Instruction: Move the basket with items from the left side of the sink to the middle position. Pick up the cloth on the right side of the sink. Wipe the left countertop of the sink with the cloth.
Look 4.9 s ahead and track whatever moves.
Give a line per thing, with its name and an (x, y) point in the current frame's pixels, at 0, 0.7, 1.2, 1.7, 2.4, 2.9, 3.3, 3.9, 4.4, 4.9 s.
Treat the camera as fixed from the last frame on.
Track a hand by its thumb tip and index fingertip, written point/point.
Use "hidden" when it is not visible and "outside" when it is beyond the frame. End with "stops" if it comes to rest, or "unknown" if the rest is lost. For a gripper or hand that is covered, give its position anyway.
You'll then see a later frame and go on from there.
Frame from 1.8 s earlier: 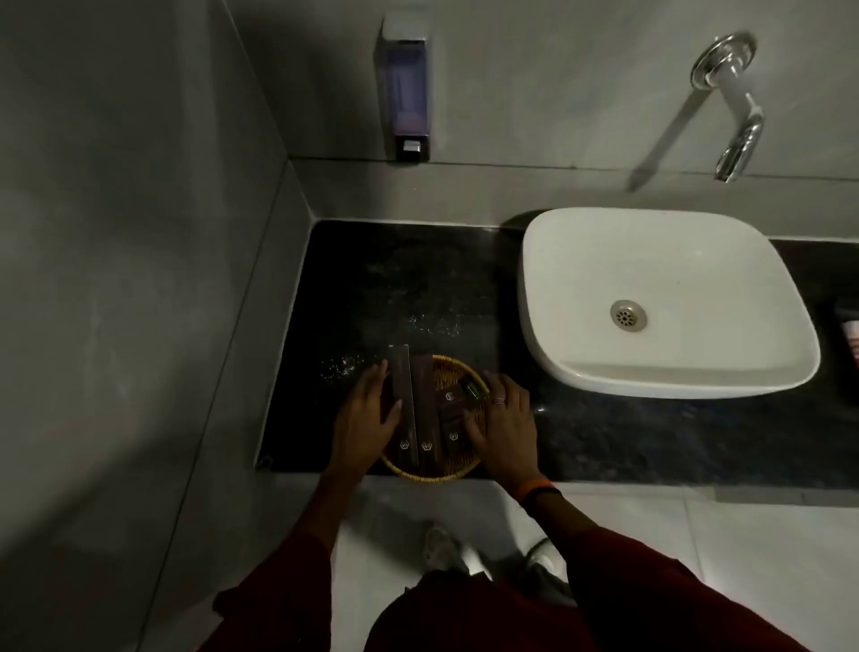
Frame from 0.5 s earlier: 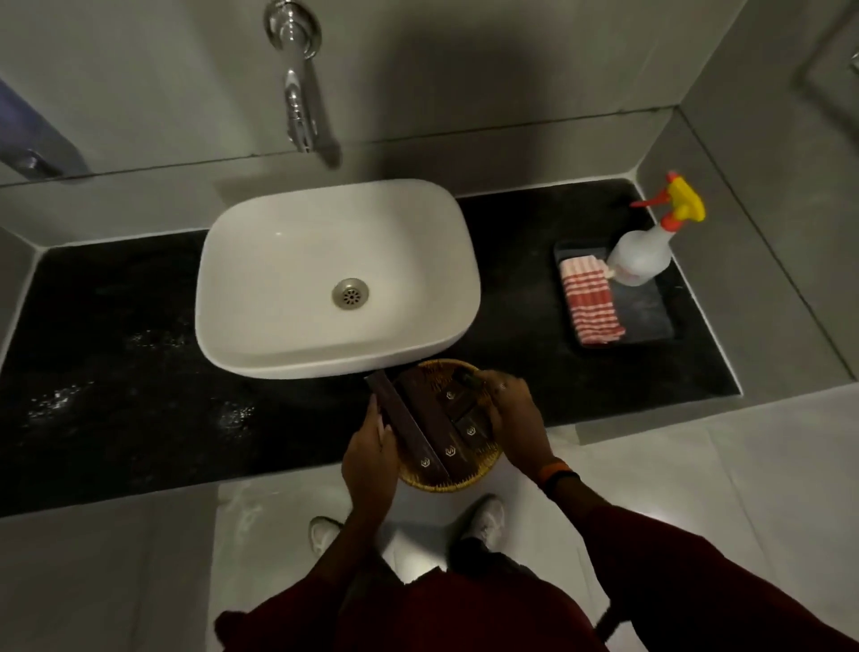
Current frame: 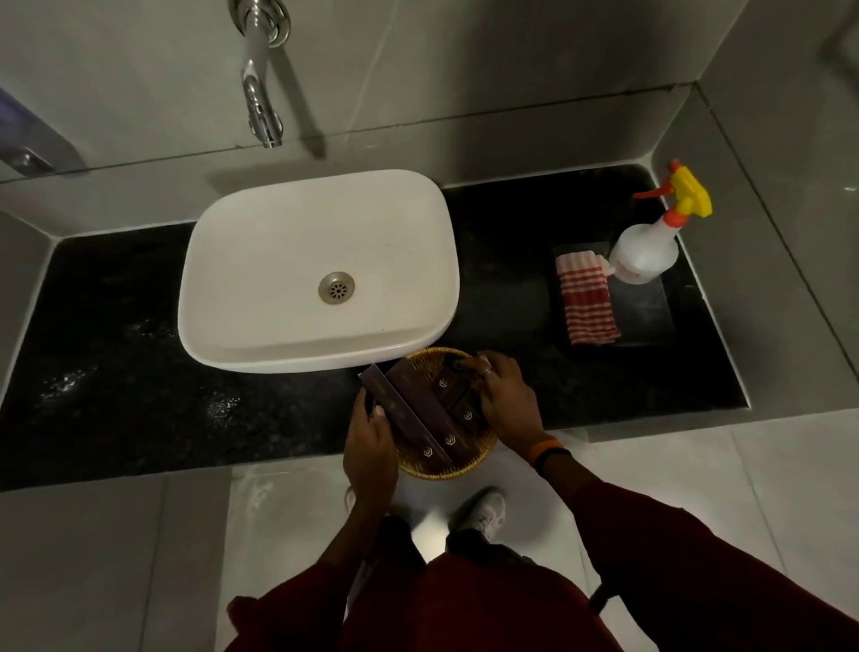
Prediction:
red and white checked cloth: (587, 297) (587, 297) (582, 303) (499, 280) (140, 388) (206, 431) (235, 414) (188, 331) (121, 338) (97, 328)
left hand: (377, 409)/(364, 391) (563, 296)/(558, 270) (594, 270)/(599, 251) (488, 252)/(485, 220) (89, 379)/(75, 369) (151, 437)/(155, 425) (135, 427)/(125, 395) (135, 427)/(123, 392) (133, 425)/(121, 391) (107, 337)/(96, 310)
right hand: (481, 388)/(473, 362) (588, 310)/(608, 298) (602, 308)/(607, 297) (516, 297)/(517, 270) (131, 390)/(142, 369) (217, 412)/(237, 392) (191, 400)/(235, 397) (156, 349)/(168, 312) (96, 361)/(98, 326) (165, 377)/(190, 342)

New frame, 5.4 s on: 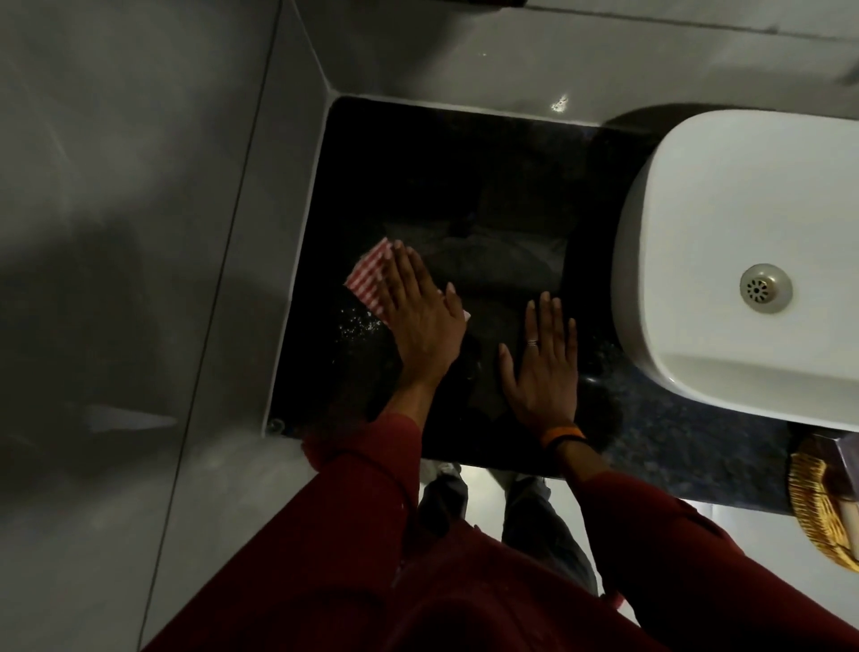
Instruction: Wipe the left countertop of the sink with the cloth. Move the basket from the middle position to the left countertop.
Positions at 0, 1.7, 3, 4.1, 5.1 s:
round wicker basket with toiletries: (829, 500) (829, 500) (829, 500) (829, 500) (803, 507)
red and white checked cloth: (389, 284) (420, 418) (478, 273) (485, 258) (485, 258)
left hand: (446, 286)/(403, 255) (477, 389)/(422, 385) (431, 254)/(433, 234) (807, 494)/(802, 438) (795, 522)/(814, 457)
right hand: (507, 345)/(540, 305) (507, 347)/(537, 307) (529, 265)/(537, 242) (847, 479)/outside outside

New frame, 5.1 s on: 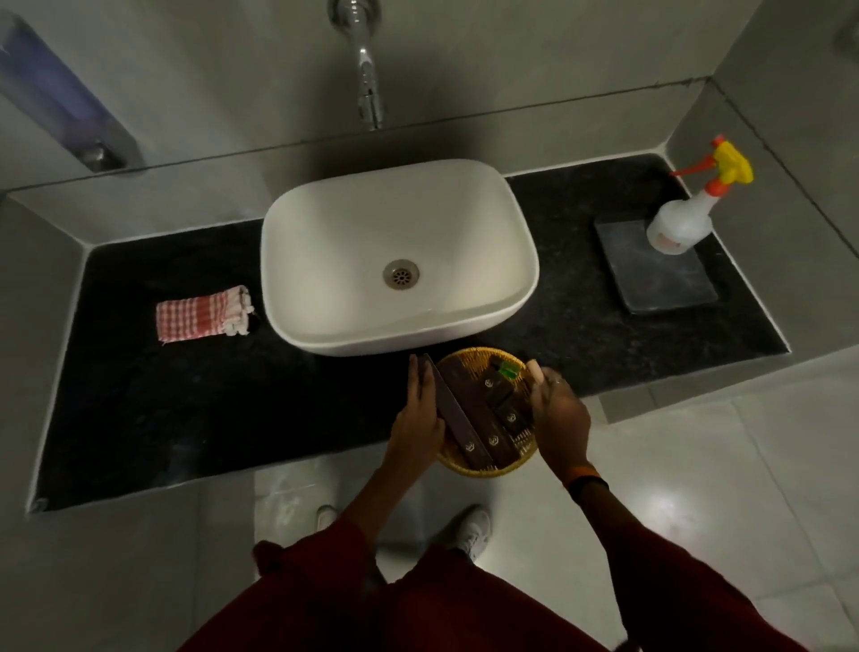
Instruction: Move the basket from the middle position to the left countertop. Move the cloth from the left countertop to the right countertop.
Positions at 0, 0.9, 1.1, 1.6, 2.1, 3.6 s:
round wicker basket with toiletries: (483, 411) (207, 416) (212, 412) (202, 413) (202, 413) hidden
red and white checked cloth: (204, 315) (204, 315) (204, 315) (204, 315) (205, 310) (667, 280)
left hand: (432, 414)/(422, 363) (130, 423)/(119, 365) (141, 416)/(125, 362) (106, 366)/(94, 340) (168, 309)/(152, 293) (639, 282)/(629, 269)
right hand: (539, 385)/(542, 373) (228, 394)/(245, 383) (236, 396)/(251, 386) (211, 362)/(233, 343) (226, 291)/(244, 288) (719, 269)/(715, 262)

